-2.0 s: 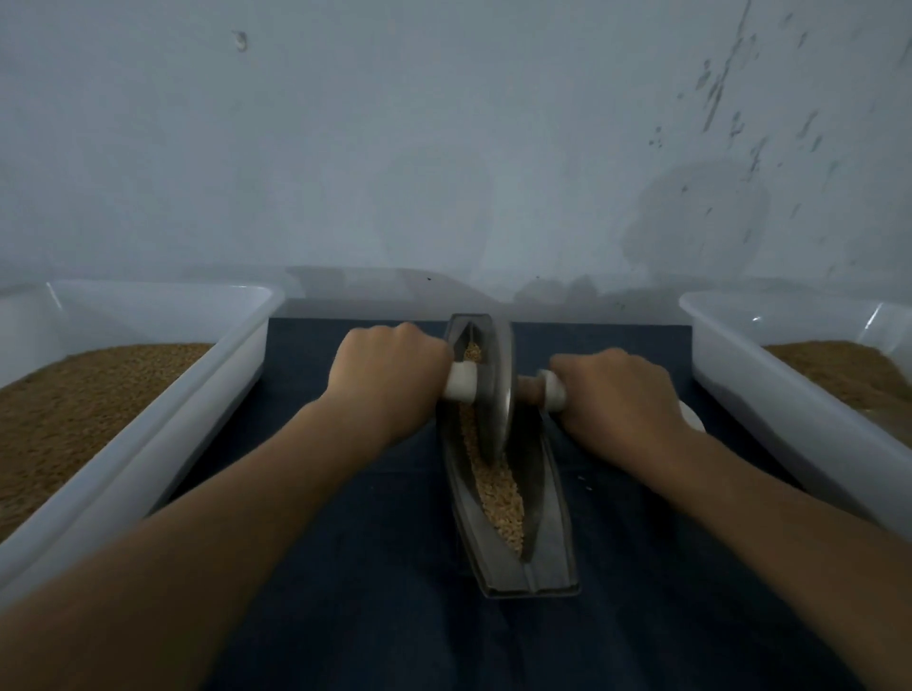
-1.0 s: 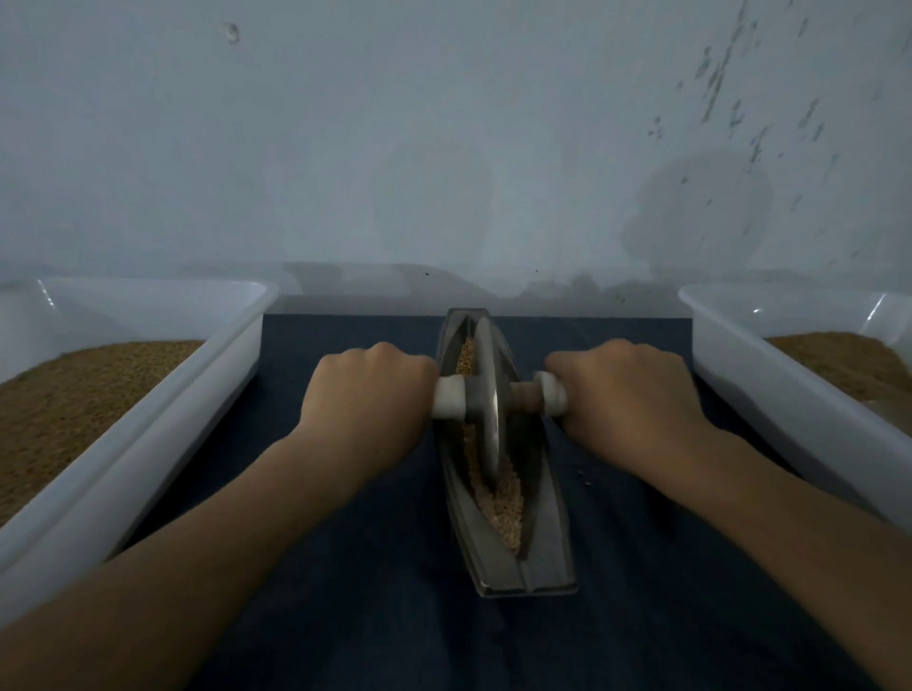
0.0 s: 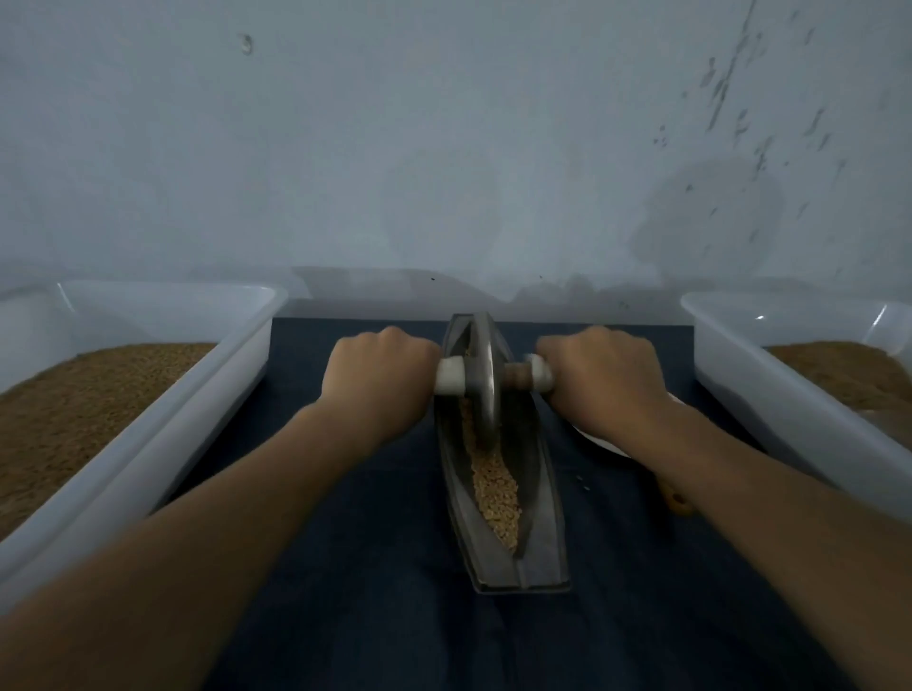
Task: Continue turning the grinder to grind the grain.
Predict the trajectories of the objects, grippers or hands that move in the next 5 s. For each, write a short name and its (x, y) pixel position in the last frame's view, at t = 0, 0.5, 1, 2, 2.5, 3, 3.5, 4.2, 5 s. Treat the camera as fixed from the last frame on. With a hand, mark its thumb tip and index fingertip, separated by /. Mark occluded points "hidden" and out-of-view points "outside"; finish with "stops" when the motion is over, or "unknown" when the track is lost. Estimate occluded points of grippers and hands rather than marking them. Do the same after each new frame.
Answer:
metal grinding wheel with white handles: (486, 376) (489, 360) (501, 417) (486, 359) (491, 393) (500, 420) (492, 388) (487, 387) (501, 417)
left hand: (416, 375)/(418, 369) (419, 349)/(423, 344) (406, 426)/(411, 407) (423, 354)/(423, 346) (415, 385)/(415, 376) (405, 427)/(407, 408) (415, 391)/(415, 382) (415, 390)/(413, 380) (412, 419)/(415, 403)
right hand: (550, 375)/(560, 372) (542, 369)/(552, 369) (591, 447)/(596, 430) (542, 363)/(554, 364) (560, 398)/(572, 395) (586, 447)/(600, 427) (560, 402)/(576, 398) (557, 393)/(567, 388) (579, 436)/(595, 428)

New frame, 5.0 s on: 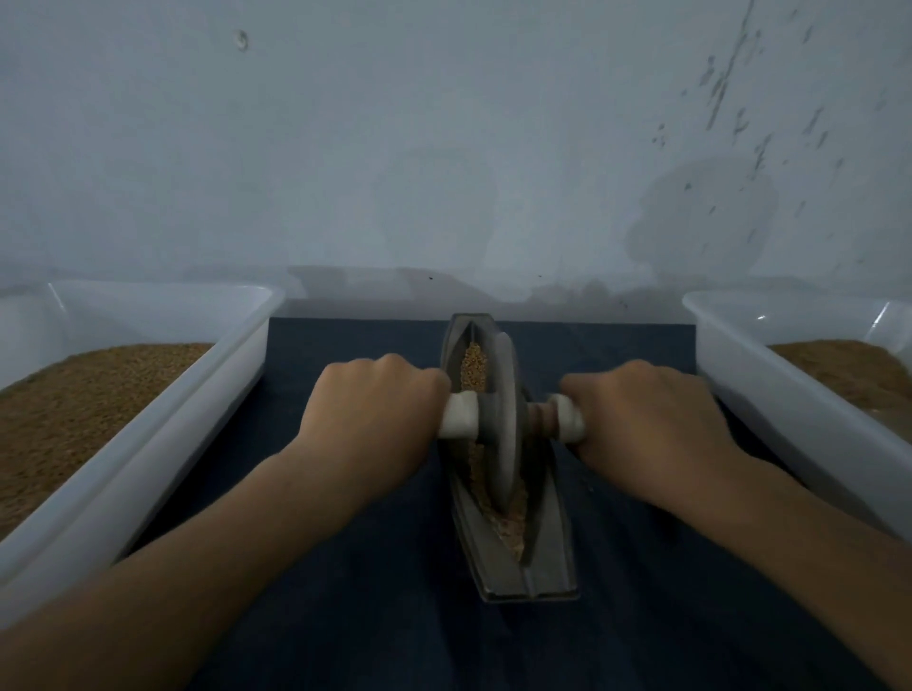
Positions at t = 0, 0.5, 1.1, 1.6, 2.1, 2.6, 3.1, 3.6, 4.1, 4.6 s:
metal grinding wheel with white handles: (504, 417) (486, 354) (489, 354) (508, 410) (488, 390) (486, 347) (502, 406) (502, 419) (487, 356) (494, 368)
left hand: (414, 420)/(417, 404) (419, 355)/(420, 349) (423, 346)/(424, 338) (410, 411)/(416, 397) (414, 402)/(415, 387) (421, 343)/(421, 337) (418, 398)/(421, 387) (409, 430)/(416, 411) (417, 360)/(419, 357) (420, 362)/(422, 357)
right hand: (583, 437)/(600, 429) (543, 365)/(552, 362) (545, 362)/(550, 361) (577, 429)/(593, 426) (565, 407)/(584, 403) (539, 355)/(546, 354) (567, 412)/(582, 407) (587, 438)/(604, 427) (547, 368)/(557, 364) (551, 376)/(559, 374)

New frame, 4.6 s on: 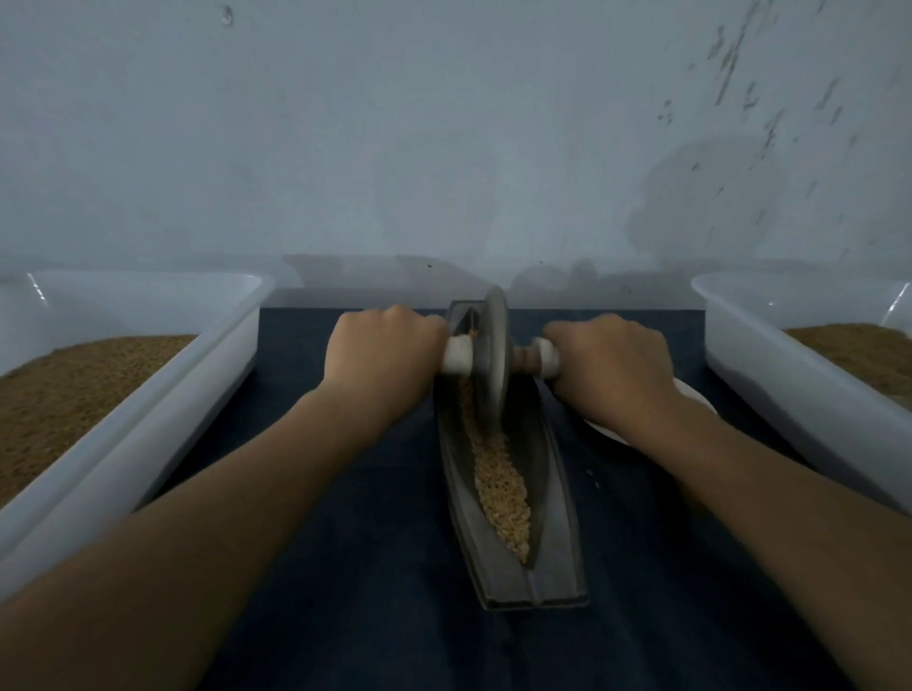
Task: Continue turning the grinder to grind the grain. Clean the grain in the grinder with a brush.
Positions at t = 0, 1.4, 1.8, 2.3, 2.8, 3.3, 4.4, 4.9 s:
metal grinding wheel with white handles: (494, 358) (496, 366) (487, 369) (478, 374) (376, 315) (373, 311) (379, 312) (384, 312)
orange-handled brush: (679, 474) (679, 474) (679, 474) (679, 474) (679, 474) (667, 384) (470, 321) (475, 351)
left hand: (417, 352)/(419, 346) (416, 360)/(418, 352) (411, 374)/(412, 368) (411, 400)/(400, 403) (376, 384)/(370, 390) (375, 382)/(368, 387) (381, 383)/(374, 385) (382, 382)/(374, 383)
right hand: (553, 365)/(562, 362) (555, 379)/(567, 375) (554, 381)/(565, 373) (600, 421)/(627, 298) (690, 521)/(657, 444) (681, 394)/(643, 351) (482, 319)/(494, 340) (502, 321)/(511, 348)

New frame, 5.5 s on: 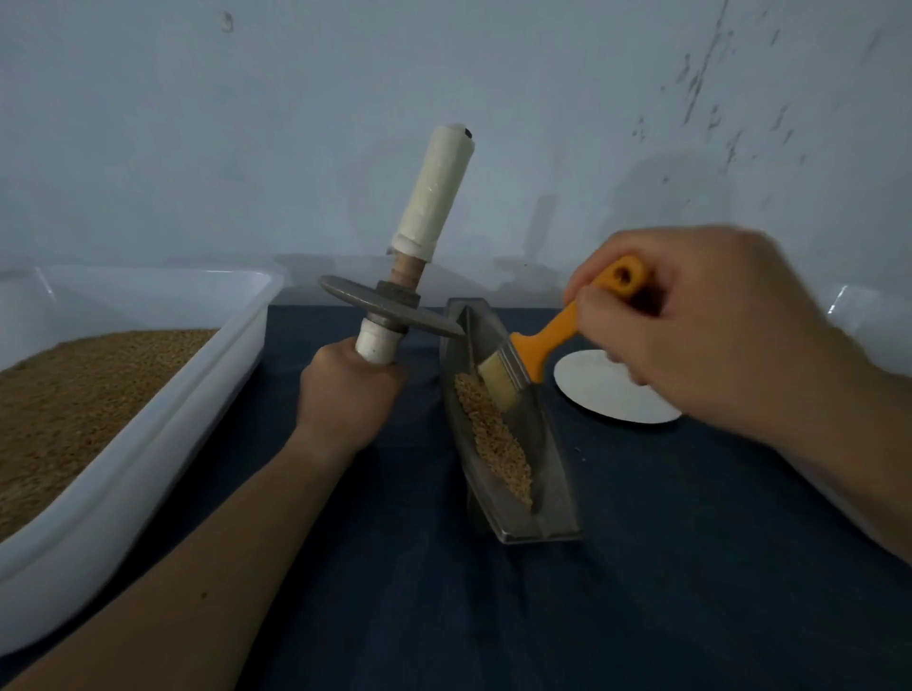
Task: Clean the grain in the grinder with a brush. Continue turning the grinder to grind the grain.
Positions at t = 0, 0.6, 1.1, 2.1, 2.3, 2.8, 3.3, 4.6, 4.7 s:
metal grinding wheel with white handles: (392, 306) (389, 304) (391, 306) (409, 312) (415, 318) (426, 326) (478, 365) (490, 351) (484, 338)
orange-handled brush: (549, 338) (544, 416) (527, 423) (686, 343) (697, 350) (651, 412) hidden hidden hidden
left hand: (393, 373)/(383, 375) (392, 373)/(384, 371) (394, 371)/(385, 373) (404, 372)/(394, 376) (410, 376)/(397, 378) (415, 378)/(406, 379) (418, 373)/(410, 369) (418, 353)/(419, 347) (420, 337)/(423, 332)
right hand: (581, 295)/(578, 320) (547, 379)/(555, 405) (521, 380)/(543, 408) (784, 320)/(747, 319) (737, 363)/(707, 335) (677, 473)/(638, 400) (588, 382)/(551, 287) (537, 358)/(557, 357) (533, 348)/(551, 347)

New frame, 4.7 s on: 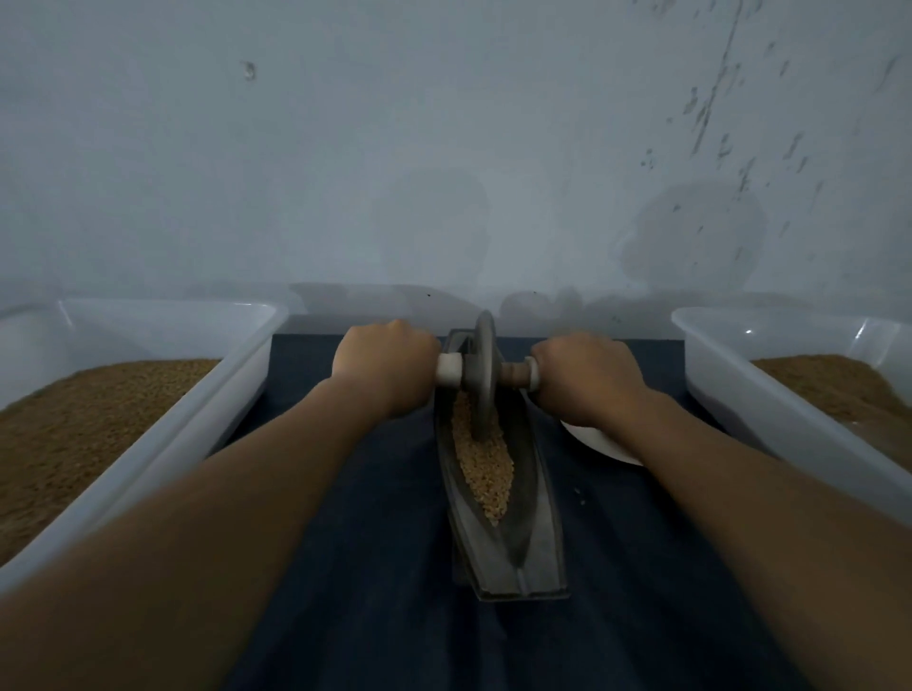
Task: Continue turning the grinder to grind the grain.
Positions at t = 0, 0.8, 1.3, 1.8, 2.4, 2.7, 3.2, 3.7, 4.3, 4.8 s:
metal grinding wheel with white handles: (483, 372) (480, 391) (481, 372) (492, 413) (506, 435) (476, 366) (485, 388) (496, 432) (491, 434) (489, 381)
left hand: (418, 370)/(422, 364) (417, 396)/(416, 389) (417, 377)/(419, 371) (416, 414)/(414, 405) (401, 448)/(410, 414) (412, 369)/(414, 365) (410, 389)/(410, 383) (401, 448)/(405, 421) (404, 446)/(406, 424) (419, 375)/(419, 369)
right hand: (533, 381)/(551, 382) (542, 396)/(558, 397) (531, 378)/(546, 383) (556, 423)/(575, 416) (577, 452)/(602, 442) (531, 369)/(546, 374) (542, 392)/(559, 394) (569, 438)/(589, 429) (572, 441)/(590, 428) (535, 391)/(557, 392)

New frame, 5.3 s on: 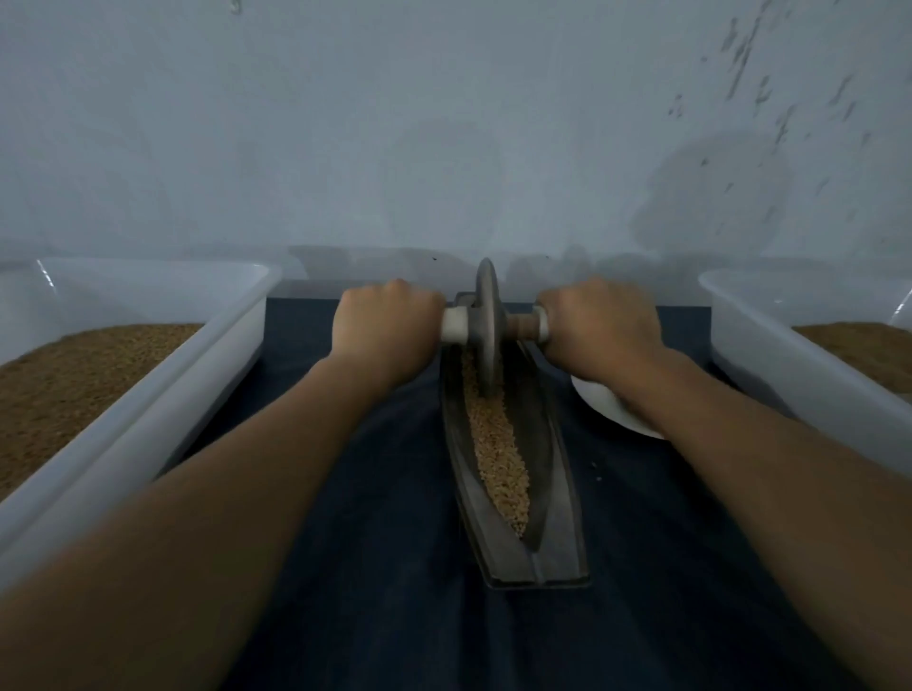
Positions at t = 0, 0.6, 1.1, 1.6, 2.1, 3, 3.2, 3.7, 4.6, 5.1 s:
metal grinding wheel with white handles: (487, 326) (498, 371) (518, 411) (493, 369) (489, 335) (506, 383) (510, 410) (502, 391) (514, 402) (506, 388)
left hand: (423, 326)/(421, 319) (419, 361)/(419, 354) (400, 419)/(407, 397) (416, 375)/(412, 366) (420, 330)/(420, 326) (410, 391)/(413, 374) (403, 415)/(409, 393) (415, 394)/(412, 384) (405, 400)/(411, 387) (413, 392)/(416, 375)
right hand: (548, 333)/(560, 337) (562, 369)/(582, 373) (599, 423)/(629, 417) (565, 376)/(591, 378) (544, 334)/(562, 342) (586, 398)/(607, 403) (602, 413)/(627, 416) (578, 389)/(605, 399) (589, 408)/(620, 413) (582, 396)/(614, 403)

